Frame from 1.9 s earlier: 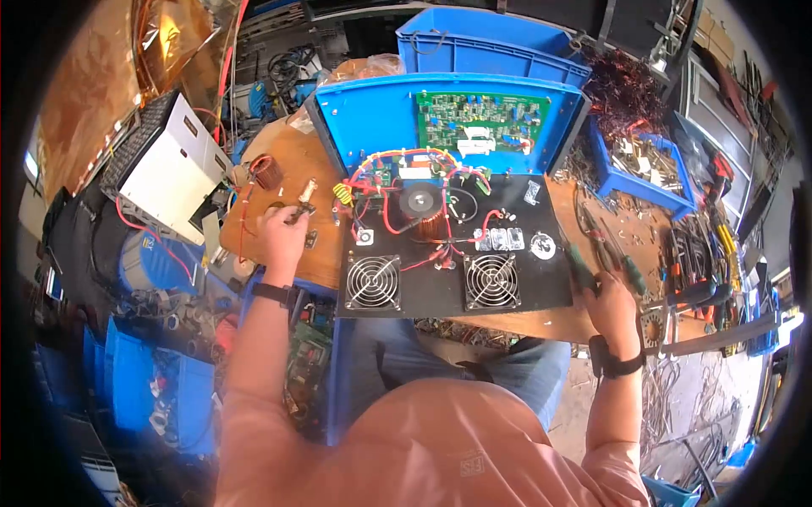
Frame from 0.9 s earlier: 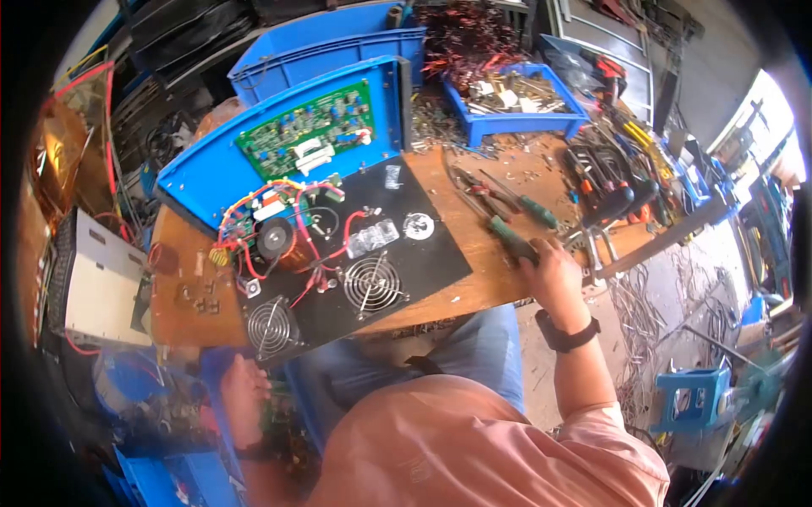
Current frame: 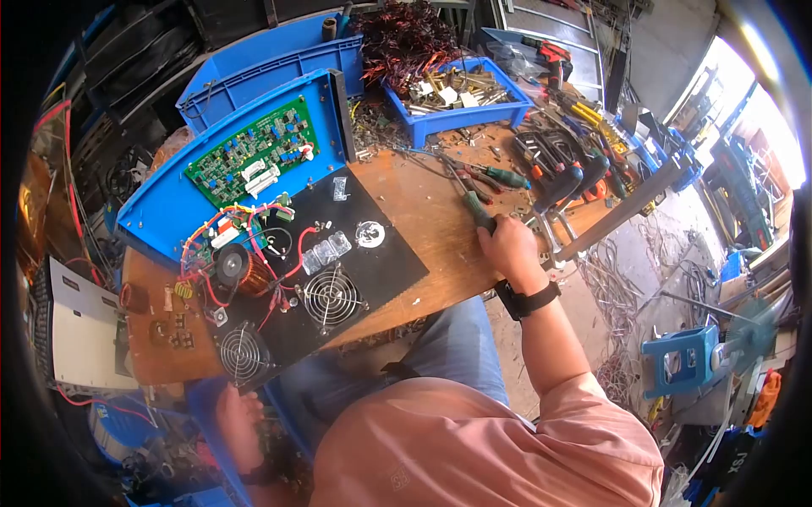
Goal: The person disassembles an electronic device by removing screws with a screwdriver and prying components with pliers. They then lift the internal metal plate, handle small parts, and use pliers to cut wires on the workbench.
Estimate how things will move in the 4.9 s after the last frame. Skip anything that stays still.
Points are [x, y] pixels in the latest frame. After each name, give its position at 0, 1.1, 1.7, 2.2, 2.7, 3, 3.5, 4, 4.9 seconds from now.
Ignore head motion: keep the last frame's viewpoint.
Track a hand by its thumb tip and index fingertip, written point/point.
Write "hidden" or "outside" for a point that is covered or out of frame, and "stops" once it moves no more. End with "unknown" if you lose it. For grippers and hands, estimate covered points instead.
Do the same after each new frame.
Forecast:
open blue and black electronic chassis with fans: [275, 241] [277, 246] [273, 235] [268, 210] [261, 192] [263, 176] [271, 157] [269, 163] [268, 230]
left hand: [227, 385]/[240, 386] [215, 369]/[240, 366] [214, 372]/[234, 366] [172, 359]/[201, 352] [134, 315]/[164, 315] [115, 271]/[148, 284] [102, 221]/[133, 254] [111, 258]/[140, 271] [210, 378]/[232, 374]
right hand: [481, 231]/[496, 231] [427, 284]/[431, 270] [419, 258]/[433, 259] [428, 216]/[419, 217] [432, 195]/[411, 198] [437, 198]/[413, 200] [435, 212]/[414, 218] [431, 223]/[409, 222] [423, 220]/[409, 218]

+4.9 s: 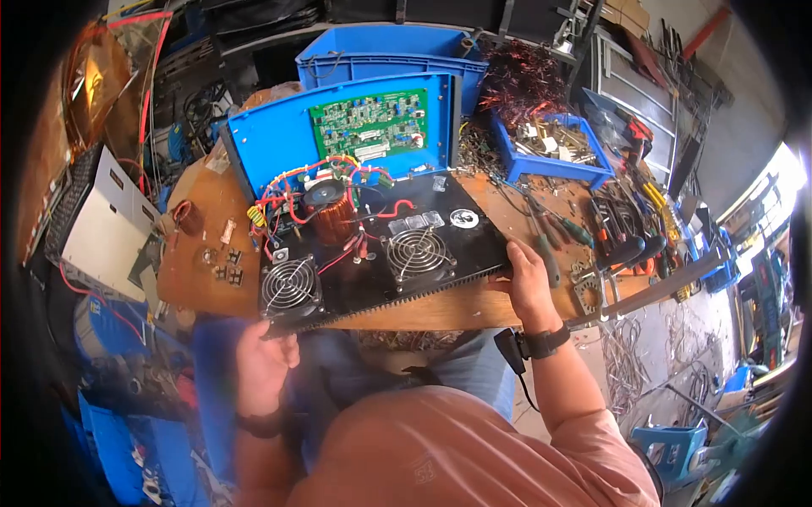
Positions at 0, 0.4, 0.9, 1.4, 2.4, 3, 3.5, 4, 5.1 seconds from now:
open blue and black electronic chassis with fans: [365, 205] [367, 224] [364, 224] [361, 229] [363, 217] stops
left hand: [260, 318]/[283, 322] [274, 325]/[294, 333] [273, 321]/[293, 332] [259, 324]/[260, 318] [248, 293]/[255, 290] [242, 273]/[241, 273] [249, 272]/[245, 270] stops
right hand: [512, 243]/[497, 239] [494, 283]/[495, 267] [494, 290]/[497, 269] [480, 295]/[481, 278] [478, 304]/[479, 285] [504, 303]/[503, 286] [506, 294]/[512, 278] stops

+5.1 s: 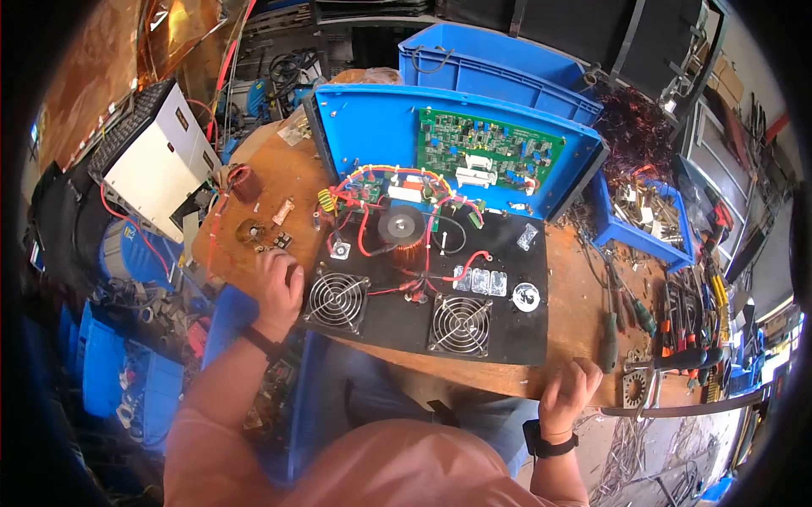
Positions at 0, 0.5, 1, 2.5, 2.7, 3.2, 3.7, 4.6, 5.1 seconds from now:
left hand: [298, 269]/[293, 264] [298, 269]/[292, 264] [299, 270]/[292, 264] [299, 270]/[291, 264] [299, 269]/[292, 264] [299, 268]/[293, 263] [300, 268]/[293, 264] [335, 238]/[339, 216] [362, 269]/[364, 258]

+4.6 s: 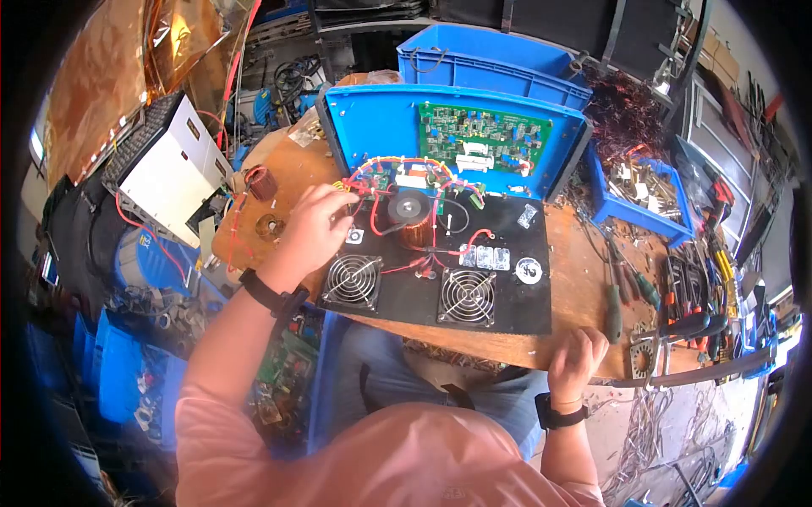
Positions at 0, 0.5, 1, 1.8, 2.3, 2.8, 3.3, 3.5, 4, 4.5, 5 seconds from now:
left hand: [349, 220]/[352, 200] [375, 246]/[376, 236] [376, 240]/[372, 239] [386, 188]/[387, 188] [378, 192]/[370, 195] [372, 198]/[370, 199] [373, 190]/[375, 190] [370, 190]/[375, 191] [366, 235]/[369, 228] [378, 240]/[365, 238] [372, 238]/[370, 237]

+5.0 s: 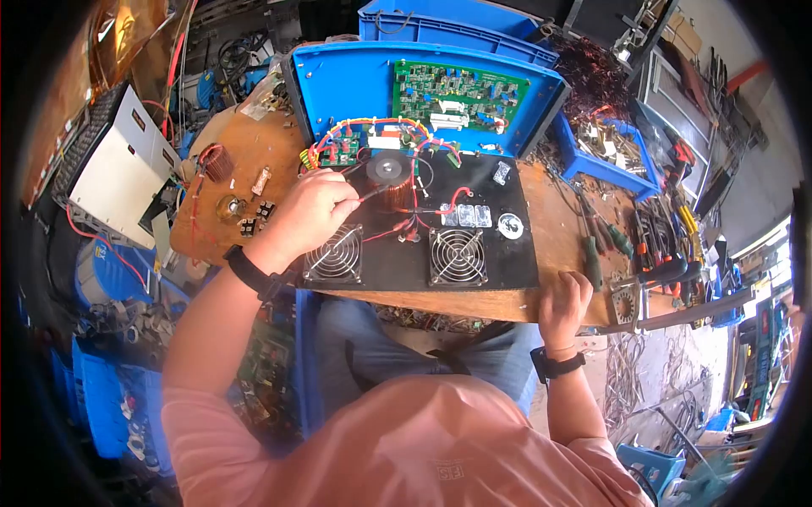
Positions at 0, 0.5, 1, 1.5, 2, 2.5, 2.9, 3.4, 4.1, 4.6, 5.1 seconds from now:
red and grey long-nose pliers: [596, 226] [596, 226] [596, 226] [596, 226] [596, 226] [596, 226] [594, 222] [594, 218] [630, 179] [431, 264] [428, 259]
thick red coil wire: [363, 198] [367, 196] [375, 192] [386, 188] [371, 191] [363, 190] [345, 190] stops
left hand: [355, 204]/[351, 203] [362, 207]/[359, 200] [372, 196]/[364, 198] [380, 192]/[369, 194] [373, 199]/[367, 196] [362, 201]/[359, 196] [344, 218]/[347, 204] [323, 305]/[322, 294] [391, 334]/[394, 326] [427, 300]/[428, 298] [418, 295]/[424, 296]
right hand: [553, 290]/[563, 272] [553, 290]/[563, 272] [554, 290]/[565, 272] [554, 290]/[565, 272] [551, 295]/[564, 277] [596, 259]/[603, 247] [600, 237]/[600, 237] [598, 241]/[605, 245] [629, 205]/[629, 202] [441, 301]/[424, 278] [433, 303]/[408, 282]

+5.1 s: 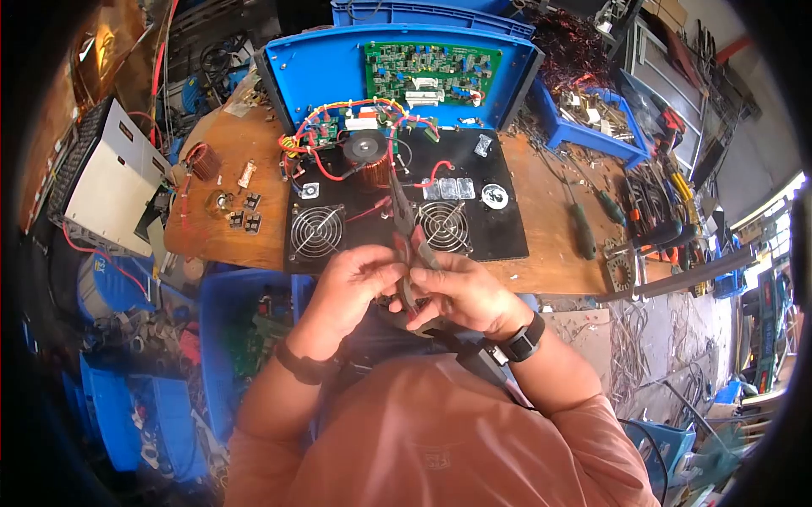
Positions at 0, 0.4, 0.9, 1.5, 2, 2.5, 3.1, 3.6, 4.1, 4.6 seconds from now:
red and grey long-nose pliers: [407, 231] [419, 221] [400, 238] [384, 235] [367, 218] [360, 208] [351, 187] stops
thick red coil wire: [325, 172] [325, 172] [349, 172] [352, 169] [342, 174] stops
left hand: [399, 266]/[406, 268] [337, 200]/[331, 189] [347, 179]/[339, 180] [349, 177]/[339, 185] [336, 180]/[333, 178] stops
right hand: [414, 272]/[390, 255] [417, 276]/[400, 278] [402, 289]/[390, 287] [379, 280]/[374, 284] [367, 258]/[367, 268] [356, 247]/[355, 254] [344, 216]/[346, 226] [339, 219]/[339, 238] [339, 227]/[349, 236] [341, 226]/[342, 234]

